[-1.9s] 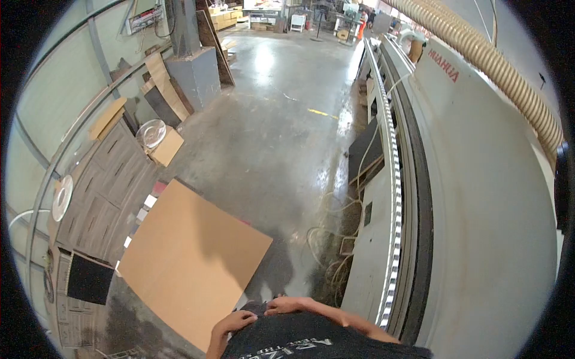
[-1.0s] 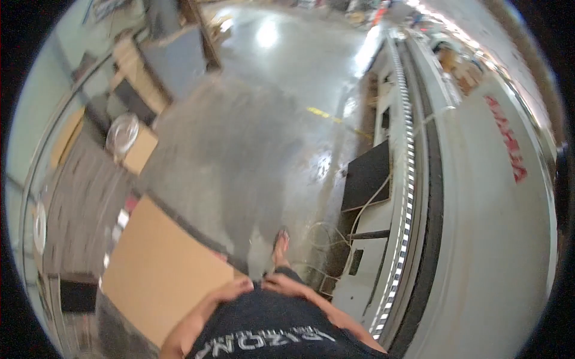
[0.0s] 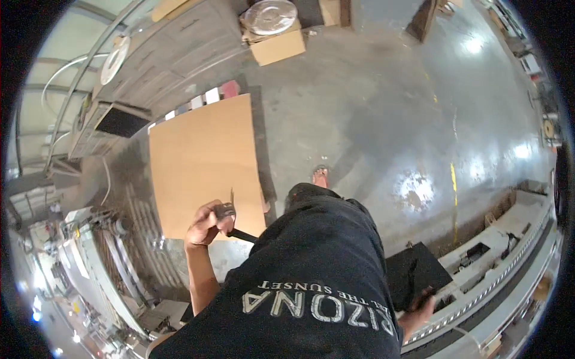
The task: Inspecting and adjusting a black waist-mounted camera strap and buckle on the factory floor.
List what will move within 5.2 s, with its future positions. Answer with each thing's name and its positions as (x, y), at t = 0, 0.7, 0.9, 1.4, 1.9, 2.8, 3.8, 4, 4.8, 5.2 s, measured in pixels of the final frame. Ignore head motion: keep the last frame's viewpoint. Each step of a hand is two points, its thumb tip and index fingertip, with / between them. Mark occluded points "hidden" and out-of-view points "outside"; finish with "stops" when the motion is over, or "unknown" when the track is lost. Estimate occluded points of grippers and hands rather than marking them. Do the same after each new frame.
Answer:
black strap with buckle: (239, 234) (391, 190) (394, 192) (389, 203) (387, 202) (384, 192) (388, 196) (393, 195) (393, 190) (382, 193)
left hand: (211, 212)/(228, 202) (389, 188)/(384, 181) (378, 204)/(375, 183) (388, 216)/(379, 192) (386, 218)/(380, 192) (382, 209)/(382, 179) (391, 211)/(388, 184) (387, 211)/(389, 185) (389, 207)/(381, 185) (384, 207)/(378, 181)
right hand: (434, 298)/(431, 289) (402, 178)/(398, 166) (409, 177)/(406, 167) (394, 209)/(391, 187) (391, 210)/(391, 190) (388, 194)/(389, 186) (393, 196)/(395, 189) (403, 190)/(404, 189) (406, 171)/(405, 165) (386, 196)/(390, 192)

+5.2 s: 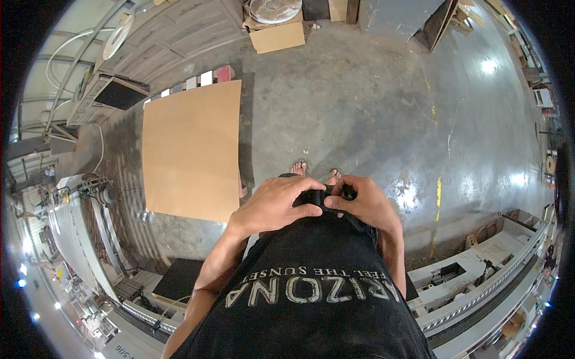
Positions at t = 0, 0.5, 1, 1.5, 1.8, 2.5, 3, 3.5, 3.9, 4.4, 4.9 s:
black strap with buckle: (323, 197) (324, 194) (325, 190) (339, 187) (328, 178) (327, 191) (327, 195) (314, 202) (307, 205) (316, 198) (302, 179)
left hand: (320, 212)/(320, 185) (314, 211)/(315, 184) (316, 195)/(318, 182) (317, 192)/(319, 179) (307, 193)/(313, 179) (308, 203)/(313, 182) (301, 213)/(306, 186) (299, 216)/(308, 191) (299, 219)/(308, 193) (300, 218)/(306, 193) (292, 181)/(295, 167)
right hand: (326, 201)/(336, 197) (335, 185)/(335, 190) (336, 184)/(339, 189) (356, 170)/(355, 180) (355, 170)/(354, 175) (350, 185)/(352, 188) (360, 181)/(358, 186) (335, 189)/(336, 183) (316, 206)/(323, 208) (330, 196)/(334, 200) (303, 198)/(313, 181)

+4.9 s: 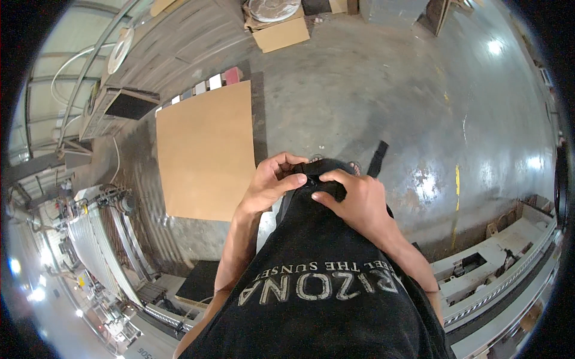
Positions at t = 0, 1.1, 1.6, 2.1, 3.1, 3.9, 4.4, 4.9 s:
black strap with buckle: (314, 177) (327, 164) (324, 167) (332, 173) (361, 199) (332, 208) (298, 211) (252, 209)
left hand: (305, 179)/(307, 165) (297, 188)/(302, 170) (302, 189)/(309, 170) (310, 202)/(310, 179) (332, 204)/(339, 185) (336, 228)/(326, 193) (307, 223)/(294, 199) (252, 226)/(248, 210)
right hand: (316, 196)/(326, 178) (329, 194)/(345, 174) (324, 196)/(338, 175) (330, 189)/(333, 176) (389, 220)/(393, 190) (338, 221)/(342, 205) (303, 207)/(311, 199) (255, 200)/(262, 195)

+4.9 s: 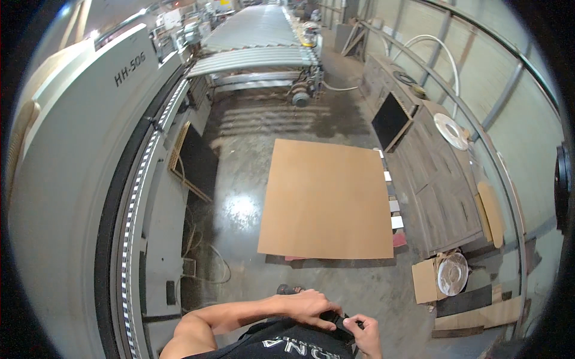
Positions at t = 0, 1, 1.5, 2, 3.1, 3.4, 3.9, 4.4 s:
black strap with buckle: (338, 320) (382, 254) (383, 223) (387, 184) (372, 139) (392, 143) (408, 136) (399, 111)
left hand: (333, 329)/(336, 314) (385, 263)/(384, 248) (381, 222)/(377, 213) (379, 184)/(375, 179) (359, 130)/(358, 129) (380, 136)/(378, 133) (390, 127)/(393, 127) (383, 108)/(384, 107)
right hand: (344, 322)/(346, 325) (384, 250)/(376, 256) (390, 226)/(387, 231) (394, 179)/(397, 186) (384, 147)/(379, 146) (405, 150)/(401, 143) (424, 146)/(421, 141) (415, 119)/(412, 118)

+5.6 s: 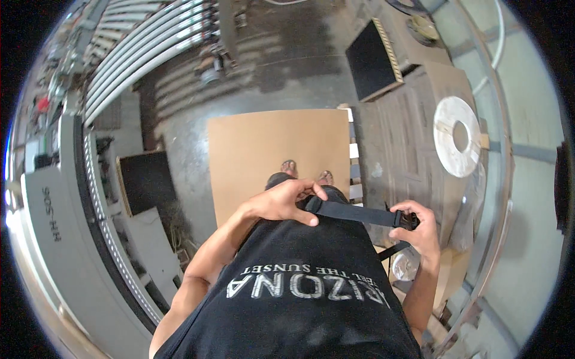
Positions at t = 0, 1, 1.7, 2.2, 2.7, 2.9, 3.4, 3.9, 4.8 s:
black strap with buckle: (355, 214) (351, 204) (343, 200) (345, 185) (339, 177) (338, 170) (330, 168) (329, 173) (338, 184)
left hand: (315, 226)/(325, 199) (309, 216)/(304, 214) (296, 210)/(298, 204) (317, 196)/(313, 189) (296, 170)/(305, 178) (312, 189)/(314, 174) (293, 188)/(292, 173) (288, 197)/(297, 172) (294, 199)/(298, 187)
right hand: (389, 232)/(393, 214) (394, 199)/(392, 185) (385, 197)/(382, 181) (377, 177)/(378, 168) (376, 164)/(376, 155) (375, 157)/(375, 150) (369, 159)/(369, 149) (372, 163)/(374, 151) (382, 174)/(383, 161)

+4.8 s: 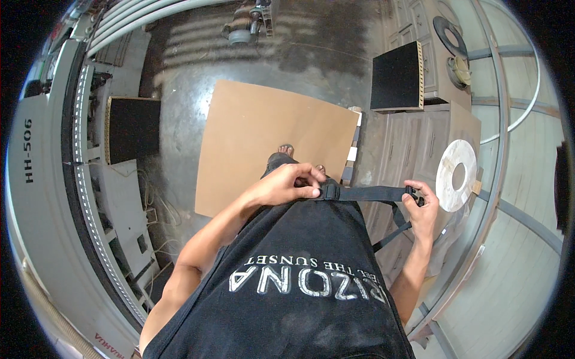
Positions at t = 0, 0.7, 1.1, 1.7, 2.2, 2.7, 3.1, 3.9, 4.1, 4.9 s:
black strap with buckle: (364, 193) (335, 196) (337, 194) (339, 189) (351, 188) (340, 160) (316, 143) (348, 161) (347, 159) (337, 164)
left hand: (319, 196)/(323, 184) (325, 191)/(323, 192) (324, 188)/(320, 187) (321, 180)/(320, 181) (339, 198)/(344, 171) (312, 150)/(321, 160) (308, 149)/(315, 163) (328, 168)/(328, 167) (325, 167)/(322, 166) (326, 161)/(332, 172)
right hand: (404, 195)/(407, 184) (329, 209)/(334, 185) (343, 207)/(347, 186) (356, 209)/(360, 184) (366, 192)/(366, 183) (374, 176)/(361, 165) (328, 171)/(326, 179) (344, 164)/(334, 167) (349, 160)/(340, 166) (357, 154)/(351, 158)

